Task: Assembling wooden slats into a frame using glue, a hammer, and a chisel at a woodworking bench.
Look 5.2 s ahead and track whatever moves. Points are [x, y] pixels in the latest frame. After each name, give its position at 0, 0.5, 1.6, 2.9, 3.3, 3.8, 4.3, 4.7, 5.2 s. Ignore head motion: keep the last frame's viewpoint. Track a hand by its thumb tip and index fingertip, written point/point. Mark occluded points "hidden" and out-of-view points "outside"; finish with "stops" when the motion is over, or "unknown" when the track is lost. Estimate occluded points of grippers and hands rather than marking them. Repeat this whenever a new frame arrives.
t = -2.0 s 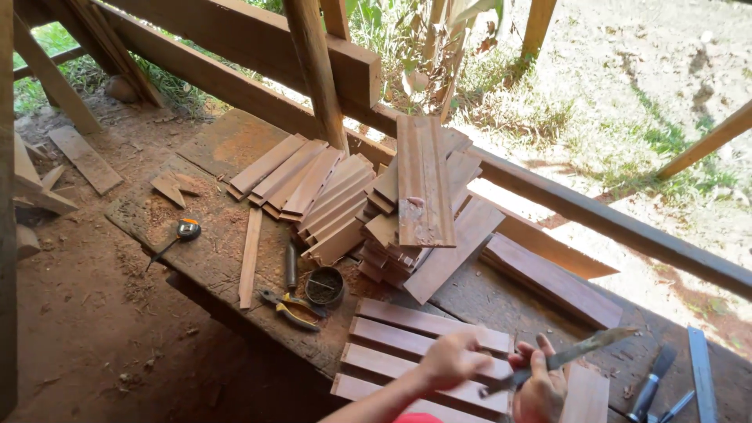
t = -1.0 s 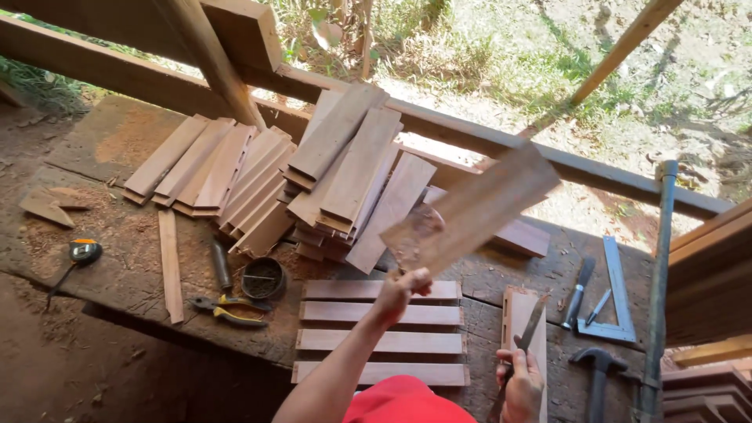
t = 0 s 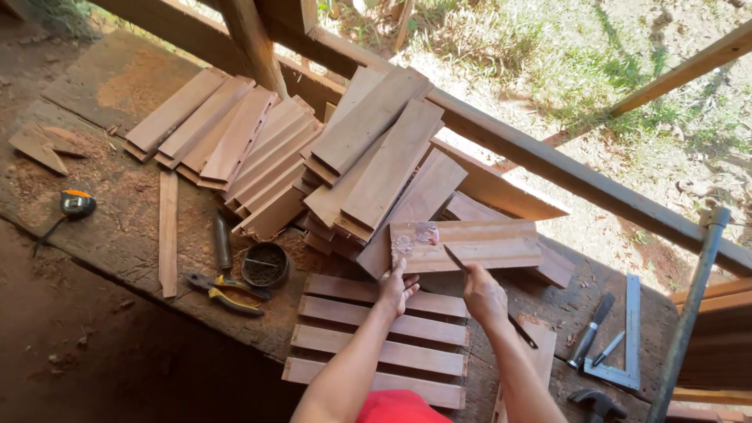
thin metal blade glue spreader: [490, 296] [485, 272] [530, 337] outside outside outside outside outside outside
narrow wooden slat with tenon ends: [376, 383] [376, 383] [377, 378] [413, 390] [414, 391] [409, 389] [400, 384] [424, 390] [424, 396]
left hand: [404, 256]/[401, 263] [402, 253]/[397, 261] [395, 368]/[393, 357] [403, 419]/[429, 379] [413, 422]/[430, 380] [410, 409]/[431, 379] [412, 396]/[432, 374] outside/[443, 388] outside
right hand: [473, 276]/[466, 267] [455, 253]/[448, 241] [526, 321]/[522, 305] outside/[545, 401] outside/[541, 401] outside/[545, 399] outside/[531, 403] outside/[560, 405] outside/[554, 405]

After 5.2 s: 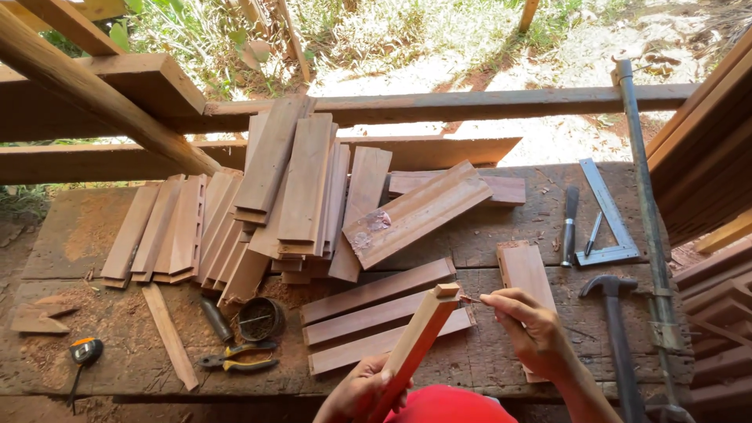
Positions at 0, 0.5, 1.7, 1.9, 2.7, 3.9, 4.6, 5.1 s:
thin metal blade glue spreader: [529, 317] [527, 328] [540, 330] [537, 323] [539, 333] [545, 301] [556, 303] [541, 320]
narrow wooden slat with tenon ends: [408, 355] [407, 361] [405, 356] [412, 362] [416, 369] [420, 370] [411, 360] [390, 331]
left hand: [391, 374]/[408, 375] [396, 382]/[416, 357] [400, 367]/[412, 357] [395, 371]/[415, 363] [403, 413]/[420, 387] [405, 409]/[407, 399] [405, 390]/[412, 374] [416, 335]/[397, 307]
right hand: [497, 316]/[483, 299] [495, 324]/[478, 309] [510, 326]/[495, 310] [503, 318]/[492, 302] [495, 322]/[480, 306] [497, 304]/[483, 293] [535, 294]/[530, 279] [534, 317]/[527, 306]

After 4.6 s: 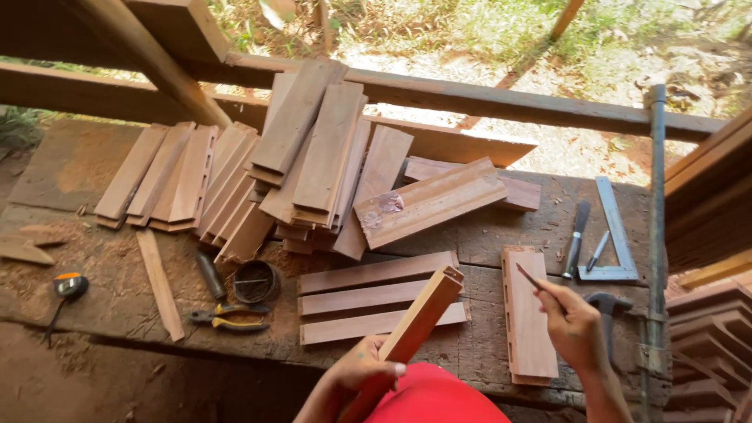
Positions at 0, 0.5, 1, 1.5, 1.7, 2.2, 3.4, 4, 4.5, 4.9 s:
thin metal blade glue spreader: [562, 310] [538, 324] [490, 293] [446, 205] [442, 201] [437, 214] [538, 323] [516, 341] [523, 325] [515, 337]
narrow wooden slat with tenon ends: [403, 343] [383, 313] [386, 316] [380, 313] [380, 313] [380, 313] [383, 207] [407, 232] [411, 234] [416, 236]
left hand: [400, 371]/[407, 356] [412, 320]/[397, 291] [412, 322]/[403, 293] [372, 246]/[363, 229] [369, 236]/[363, 224] [371, 236]/[362, 224] [374, 217]/[370, 183] [389, 224]/[394, 212] [394, 229]/[398, 211] [402, 234]/[389, 206]
right hand: [543, 298]/[539, 283] [532, 321]/[527, 309] [467, 275]/[459, 260] [412, 205]/[403, 199] [409, 201]/[400, 198] [416, 211]/[408, 207] [509, 324]/[497, 295] [474, 340]/[479, 322] [472, 319]/[475, 310] [459, 333]/[453, 317]

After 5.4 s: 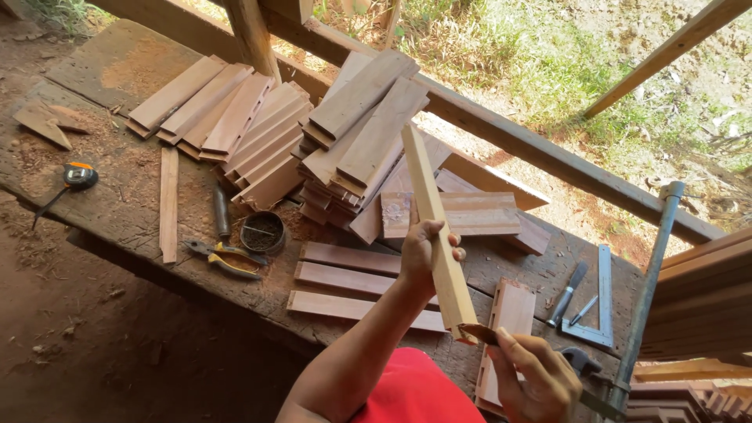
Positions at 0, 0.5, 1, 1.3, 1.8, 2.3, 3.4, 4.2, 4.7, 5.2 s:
thin metal blade glue spreader: [544, 370] [544, 371] [563, 367] [548, 377] [527, 374] [533, 378] [547, 389] [560, 367] [542, 357] [580, 366]
narrow wooden slat with tenon ends: [437, 233] [433, 232] [460, 241] [445, 239] [445, 246] [449, 248] [437, 240] [444, 242] [452, 252] [440, 249]
left hand: [439, 231]/[418, 193] [437, 224]/[428, 196] [463, 238]/[466, 216] [452, 229]/[459, 224] [440, 222]/[470, 222] [445, 223]/[470, 222] [433, 218]/[459, 211] [439, 214]/[463, 234] [447, 222]/[472, 232] [435, 222]/[455, 228]
right hand: [494, 347]/[499, 335] [518, 357]/[531, 347] [544, 360]/[559, 340] [526, 373]/[537, 347] [490, 369]/[495, 347] [486, 356]/[488, 340] [513, 374]/[523, 355] [534, 352]/[545, 336] [498, 353]/[498, 344] [534, 349]/[543, 337]

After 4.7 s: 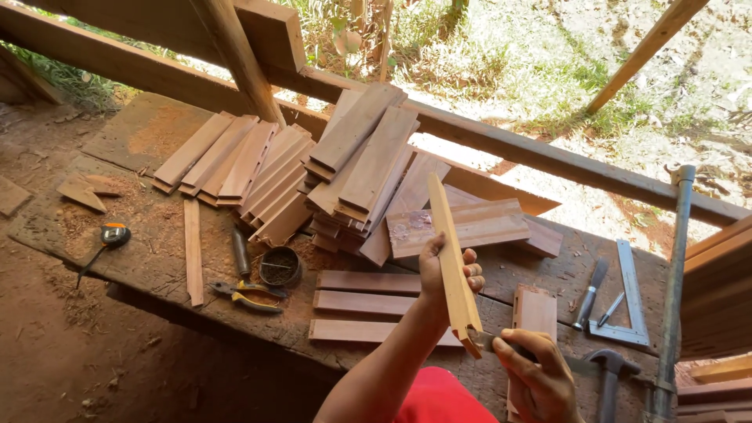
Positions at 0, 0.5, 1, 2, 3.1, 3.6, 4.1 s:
thin metal blade glue spreader: [541, 357] [579, 362] [600, 380] [525, 369] [569, 383] [598, 402] [565, 384]
narrow wooden slat with tenon ends: [452, 262] [443, 260] [441, 252] [369, 216] [351, 206] [334, 180] [358, 193]
left hand: [438, 234]/[464, 240] [427, 234]/[447, 238] [427, 230]/[448, 221] [365, 227]/[366, 186] [369, 244]/[362, 180] [396, 257]/[376, 183] [383, 237]/[376, 178]
right hand: [498, 357]/[495, 348] [532, 349]/[538, 336] [529, 379]/[511, 352] [501, 370]/[499, 349] [531, 363]/[523, 340] [528, 374]/[510, 345] [526, 373]/[516, 350]

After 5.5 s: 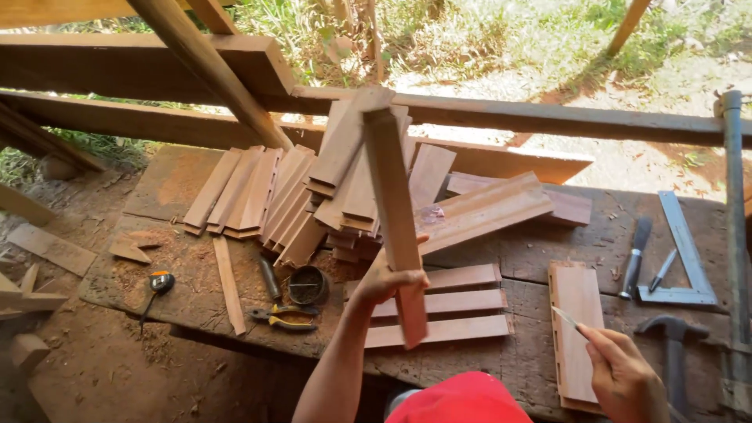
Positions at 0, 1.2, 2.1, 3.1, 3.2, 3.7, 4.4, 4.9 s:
thin metal blade glue spreader: [611, 352] [629, 392] [556, 346] [484, 224] [483, 225] [472, 238] [451, 240] [527, 265]
wide wooden board with glue blobs: [476, 214] [476, 214] [476, 214] [456, 207] [456, 208] [456, 207] [455, 210] [457, 205]
narrow wooden slat with tenon ends: [396, 229] [446, 361] [442, 368] stops
left hand: [422, 278]/[428, 238] [449, 373]/[453, 343] [456, 322]/[448, 300] [412, 253]/[419, 262] [413, 254]/[419, 262] [412, 251]/[419, 262] [410, 251]/[417, 261] [441, 328]/[439, 305]
right hand: [593, 350]/[587, 332] [601, 366]/[597, 346] [533, 332]/[526, 318] [451, 219]/[445, 214] [450, 220]/[444, 214] [443, 230]/[437, 224] [447, 237]/[443, 229] [521, 260]/[511, 251]

